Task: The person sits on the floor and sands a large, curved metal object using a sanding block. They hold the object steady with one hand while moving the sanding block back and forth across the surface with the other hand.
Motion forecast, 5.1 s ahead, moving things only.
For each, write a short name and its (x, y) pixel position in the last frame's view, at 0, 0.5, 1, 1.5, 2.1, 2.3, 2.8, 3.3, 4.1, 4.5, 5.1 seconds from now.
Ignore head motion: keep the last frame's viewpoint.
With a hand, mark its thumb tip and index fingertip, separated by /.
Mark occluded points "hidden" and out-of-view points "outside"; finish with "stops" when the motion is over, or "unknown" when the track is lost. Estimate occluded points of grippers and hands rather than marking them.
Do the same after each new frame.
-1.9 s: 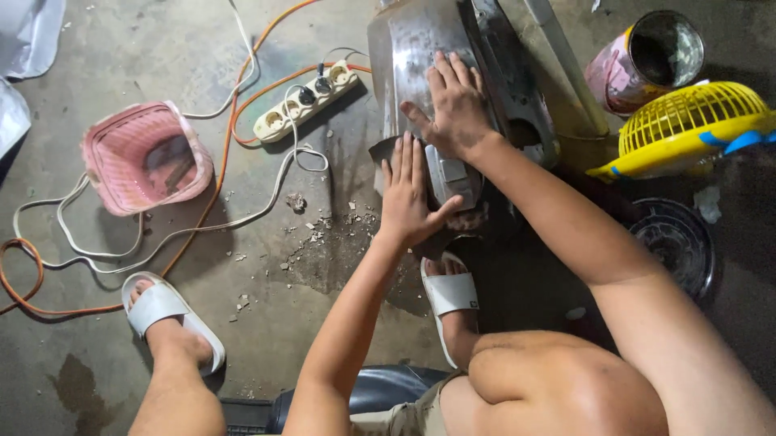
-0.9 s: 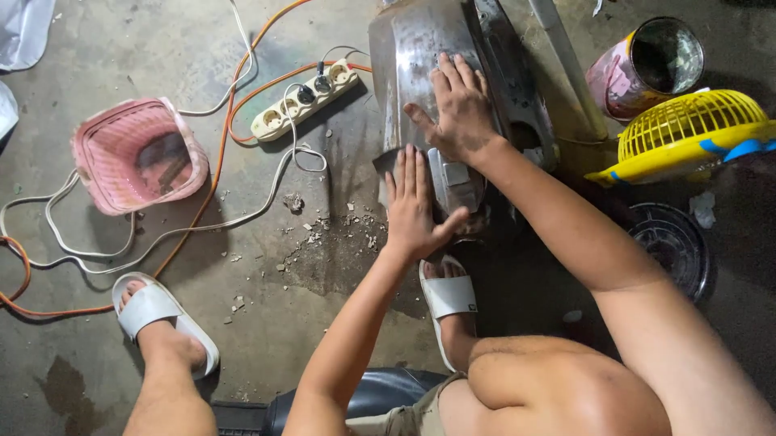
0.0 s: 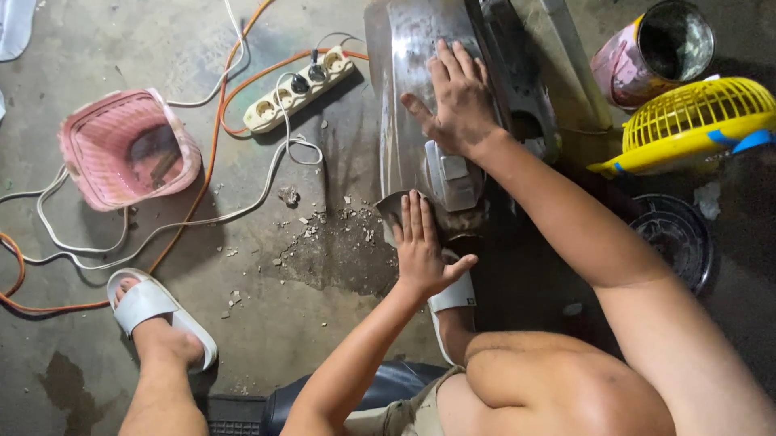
dark sandpaper sheet: (393, 208) (387, 164) (388, 160) (393, 210) (395, 220) (388, 184) (392, 220) (390, 174) (395, 198) (393, 197) (380, 176)
left hand: (475, 250)/(421, 197) (468, 206)/(417, 153) (463, 197)/(417, 147) (469, 260)/(423, 203) (464, 269)/(424, 214) (465, 230)/(418, 175) (463, 260)/(420, 208) (466, 217)/(420, 163) (480, 239)/(424, 182) (479, 243)/(423, 185) (469, 208)/(410, 163)

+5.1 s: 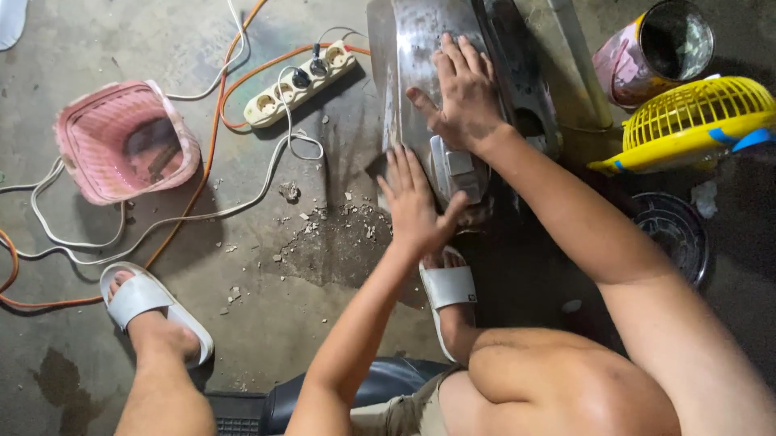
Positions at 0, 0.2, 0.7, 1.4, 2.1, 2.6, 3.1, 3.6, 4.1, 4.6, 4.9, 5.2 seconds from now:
dark sandpaper sheet: (382, 168) (395, 193) (383, 182) (391, 188) (392, 200) (383, 196) (415, 224) (386, 201) (398, 219) (382, 179) (394, 188) (398, 198)
left hand: (470, 202)/(412, 156) (486, 223)/(422, 172) (468, 212)/(410, 167) (479, 223)/(418, 175) (484, 237)/(417, 182) (482, 237)/(415, 185) (504, 261)/(445, 208) (469, 226)/(406, 188) (485, 236)/(418, 193) (473, 203)/(400, 160) (486, 215)/(412, 165) (482, 238)/(422, 179)

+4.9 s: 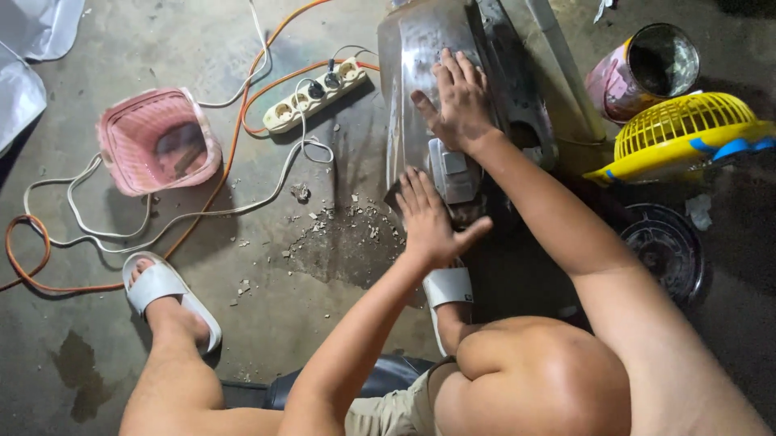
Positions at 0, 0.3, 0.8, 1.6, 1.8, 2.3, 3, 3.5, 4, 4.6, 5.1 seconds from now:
dark sandpaper sheet: (399, 194) (402, 203) (397, 184) (396, 181) (396, 182) (396, 184) (377, 184) (375, 209) (372, 211) (367, 210) (366, 199)
curved metal fuel tank: (436, 99) (438, 100) (443, 100) (441, 100) (440, 100) (440, 103) (443, 107) (432, 114) (421, 112) (435, 119) (432, 119)
left hand: (485, 221)/(417, 173) (482, 244)/(426, 186) (479, 221)/(416, 166) (475, 239)/(419, 167) (447, 227)/(423, 170) (454, 217)/(426, 170) (420, 237)/(406, 169) (447, 246)/(397, 190) (459, 250)/(395, 192) (448, 261)/(391, 191) (444, 240)/(389, 179)
right hand: (415, 96)/(434, 68) (414, 95)/(431, 67) (426, 96)/(429, 77) (433, 146)/(438, 145) (432, 147)/(438, 144) (430, 150)/(435, 144) (409, 154)/(420, 153) (415, 136)/(419, 141) (410, 139)/(412, 141) (405, 145)/(415, 149) (400, 144)/(411, 147)

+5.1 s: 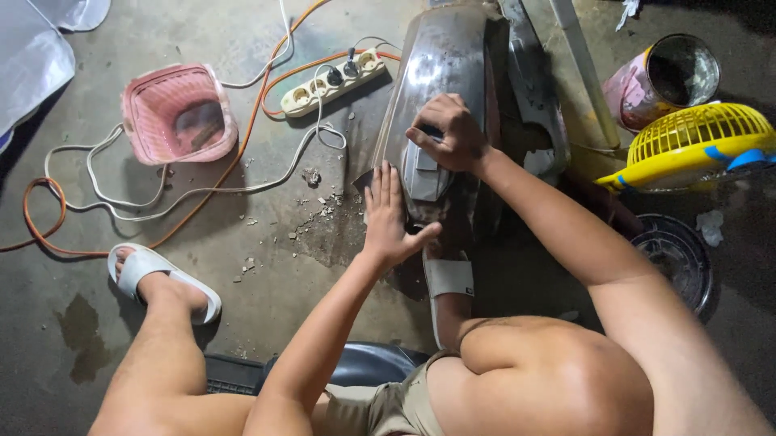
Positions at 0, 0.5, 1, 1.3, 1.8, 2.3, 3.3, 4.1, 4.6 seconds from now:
dark sandpaper sheet: (369, 183) (368, 185) (362, 156) (370, 165) (375, 184) (371, 185) (367, 166) (368, 167) (368, 175)
curved metal fuel tank: (439, 107) (441, 104) (441, 99) (445, 96) (456, 100) (451, 100) (447, 96) stops
left hand: (442, 231)/(392, 166) (436, 226)/(391, 165) (420, 171)/(381, 137) (432, 191)/(392, 148) (438, 221)/(399, 167) (442, 236)/(393, 169) (439, 213)/(392, 151) (442, 204)/(393, 147) (440, 220)/(393, 158)
right hand: (405, 129)/(416, 134) (404, 127)/(415, 132) (407, 121)/(421, 129) (402, 117)/(424, 130) (391, 128)/(421, 135) (391, 134)/(420, 141) (386, 121)/(420, 133) stops

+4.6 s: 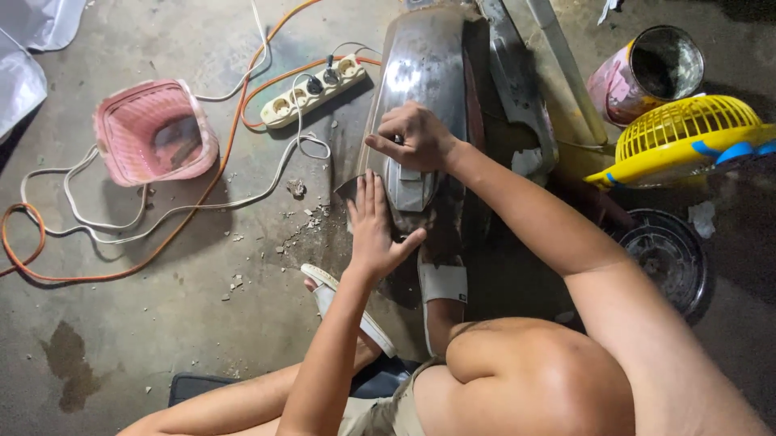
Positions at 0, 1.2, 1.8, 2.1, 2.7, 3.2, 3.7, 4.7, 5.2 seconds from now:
dark sandpaper sheet: (353, 193) (352, 172) (349, 167) (351, 193) (353, 179) (351, 181) (349, 194) (354, 190) (351, 187)
left hand: (426, 233)/(377, 174) (420, 207)/(373, 155) (420, 201)/(374, 150) (424, 231)/(376, 175) (424, 212)/(378, 160) (425, 213)/(377, 162) (419, 220)/(373, 171) (422, 232)/(380, 174) (418, 234)/(378, 175)

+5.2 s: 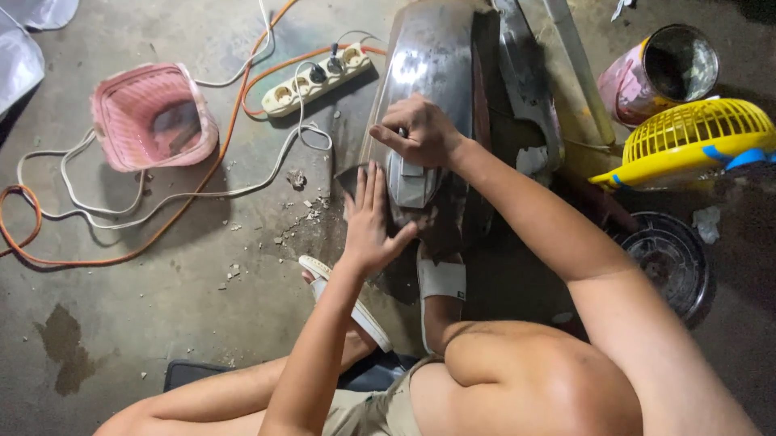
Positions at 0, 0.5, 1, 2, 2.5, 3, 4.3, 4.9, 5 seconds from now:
dark sandpaper sheet: (353, 182) (351, 175) (354, 162) (353, 168) (352, 175) (355, 185) (353, 171) (355, 181) (354, 195)
left hand: (420, 230)/(381, 170) (421, 218)/(378, 161) (421, 199)/(380, 149) (419, 197)/(379, 152) (414, 201)/(379, 158) (427, 232)/(383, 172) (425, 213)/(381, 160) (427, 219)/(380, 167) (429, 237)/(381, 182)
right hand: (368, 128)/(403, 145) (370, 128)/(398, 146) (370, 128)/(400, 147) (371, 127)/(402, 147) (370, 148)/(408, 153) (371, 145)/(408, 152) (370, 139)/(407, 150) stops

